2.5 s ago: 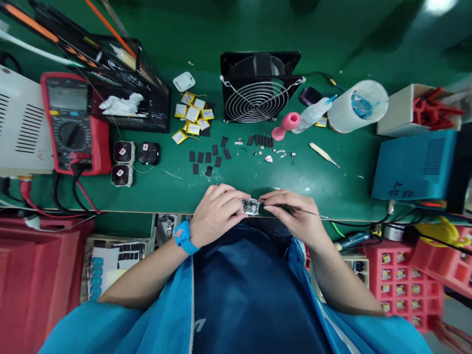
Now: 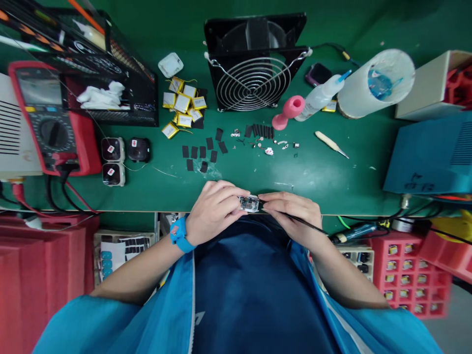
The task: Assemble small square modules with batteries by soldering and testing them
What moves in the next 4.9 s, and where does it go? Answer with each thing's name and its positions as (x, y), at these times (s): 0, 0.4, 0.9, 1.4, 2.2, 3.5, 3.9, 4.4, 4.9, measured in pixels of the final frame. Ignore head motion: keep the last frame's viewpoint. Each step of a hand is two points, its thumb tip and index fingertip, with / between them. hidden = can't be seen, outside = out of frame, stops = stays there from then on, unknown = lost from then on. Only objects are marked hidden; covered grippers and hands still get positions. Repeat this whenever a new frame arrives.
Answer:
black tweezers: (295, 218) (293, 223) (296, 218) (290, 240) (297, 210) (284, 236) (288, 240) (276, 239) (274, 244)
left hand: (247, 208)/(237, 214) (248, 209)/(236, 215) (248, 211)/(234, 216) (247, 210)/(236, 215) (239, 208)/(242, 199) (249, 217)/(250, 208) (251, 218)/(253, 205) (249, 213)/(255, 206) (246, 212)/(253, 207)
right hand: (266, 211)/(259, 211) (266, 212)/(256, 212) (267, 210)/(256, 209) (263, 220)/(256, 219) (273, 208)/(272, 205) (262, 218)/(251, 218) (263, 221)/(253, 220) (257, 219)/(247, 214) (258, 222)/(246, 219)

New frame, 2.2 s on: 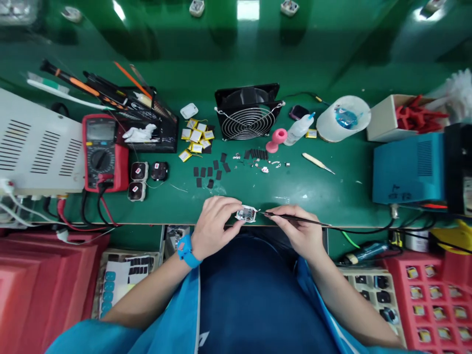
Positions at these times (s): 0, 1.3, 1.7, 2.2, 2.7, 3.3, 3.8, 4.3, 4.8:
black tweezers: (291, 217) (281, 240) (285, 244) (275, 245) (274, 248) (276, 250) (277, 251) (278, 244) (289, 229)
left hand: (241, 218)/(244, 209) (251, 227)/(251, 218) (252, 227)/(253, 215) (251, 223)/(255, 215) (248, 221)/(253, 216) (249, 221)/(255, 215) (249, 221)/(257, 215) (252, 221)/(258, 215) (255, 223)/(252, 214)
right hand: (271, 217)/(270, 215) (262, 226)/(251, 224) (263, 229)/(253, 226) (258, 228)/(248, 222) (259, 231)/(247, 226) (260, 230)/(249, 225) (259, 231)/(249, 225) (261, 228)/(250, 223) (266, 219)/(258, 218)

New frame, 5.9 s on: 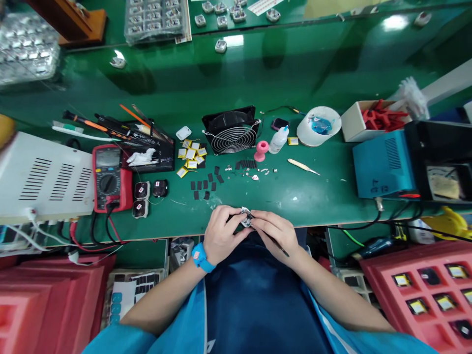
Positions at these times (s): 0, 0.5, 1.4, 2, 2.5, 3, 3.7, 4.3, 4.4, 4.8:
black tweezers: (271, 238) (293, 202) (312, 191) (287, 213) (267, 220) (277, 219) (279, 218) (295, 193) (290, 192) (298, 206)
left hand: (251, 225)/(248, 217) (254, 228)/(244, 210) (242, 223)/(241, 210) (234, 218)/(239, 215) (233, 216)/(240, 212) (233, 210)/(242, 209) (234, 206)/(245, 197) (242, 221)/(244, 209) (239, 223)/(242, 212) (235, 224)/(238, 219)
right hand: (257, 227)/(248, 223) (272, 199)/(270, 201) (287, 190)/(285, 190) (269, 215)/(269, 211) (251, 219)/(246, 221) (260, 217)/(257, 219) (261, 216)/(258, 218) (285, 198)/(289, 212) (286, 198)/(298, 210) (249, 224)/(247, 211)

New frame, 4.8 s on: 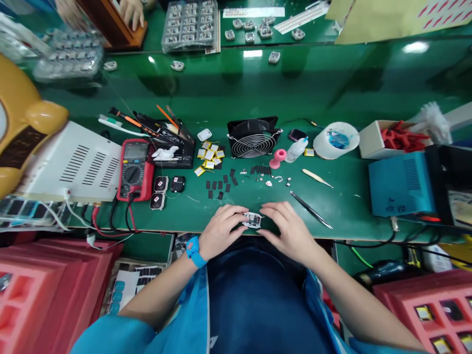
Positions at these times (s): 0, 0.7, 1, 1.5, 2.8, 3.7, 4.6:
cream-handled pick tool: (316, 178) (316, 178) (316, 178) (313, 175) (262, 205) (263, 200) (317, 178)
left hand: (247, 225)/(250, 220) (206, 203)/(205, 215) (221, 210)/(224, 212) (250, 225)/(246, 226) (250, 224)/(240, 231) (252, 225)/(250, 217) (253, 226)/(255, 219)
right hand: (260, 227)/(260, 214) (250, 228)/(248, 222) (276, 213)/(275, 212) (316, 182)/(313, 180) (250, 209)/(254, 219) (253, 204)/(256, 211) (312, 181)/(320, 189)

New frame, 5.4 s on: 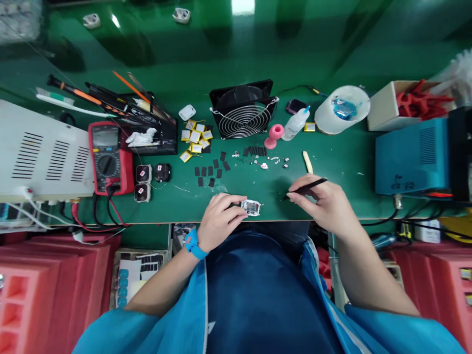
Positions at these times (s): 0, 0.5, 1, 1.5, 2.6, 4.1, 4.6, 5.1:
white square module casing: (251, 207) (251, 207) (251, 207) (252, 207) (236, 213) (242, 214) (156, 43) outside
black tweezers: (306, 188) (275, 193) (271, 189) (286, 180) (286, 188) stops
small circuit board: hidden hidden hidden hidden (232, 201) hidden (207, 192) (207, 192)
left hand: (246, 213)/(245, 215) (246, 214)/(246, 215) (246, 213)/(246, 214) (248, 213)/(248, 209) (228, 203)/(231, 200) (238, 217)/(256, 200) (162, 50)/(142, 30) outside
right hand: (289, 194)/(290, 193) (253, 198)/(252, 202) (252, 196)/(251, 202) (265, 188)/(266, 192) (248, 213)/(251, 208) (247, 214)/(241, 211) (253, 212)/(249, 211) (248, 213)/(243, 212)

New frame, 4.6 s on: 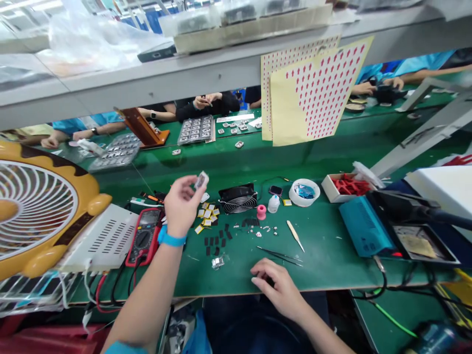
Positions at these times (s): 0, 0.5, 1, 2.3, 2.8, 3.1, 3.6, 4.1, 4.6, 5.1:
white square module casing: (201, 182) (204, 153) (207, 133) hidden hidden hidden hidden hidden hidden hidden
small circuit board: (218, 262) (218, 262) (218, 262) (249, 268) (250, 264) stops
soldering iron: hidden hidden hidden hidden hidden hidden (325, 305) (306, 294) stops
left hand: (203, 185)/(196, 178) (227, 144)/(222, 147) (213, 135)/(210, 132) (246, 265)/(250, 267) (247, 260)/(251, 258) (249, 260)/(254, 254) (248, 264)/(252, 267) (250, 264)/(251, 269) stops
right hand: (253, 278)/(251, 278) (250, 280)/(247, 280) (251, 275)/(247, 281) (322, 248)/(321, 242) unknown

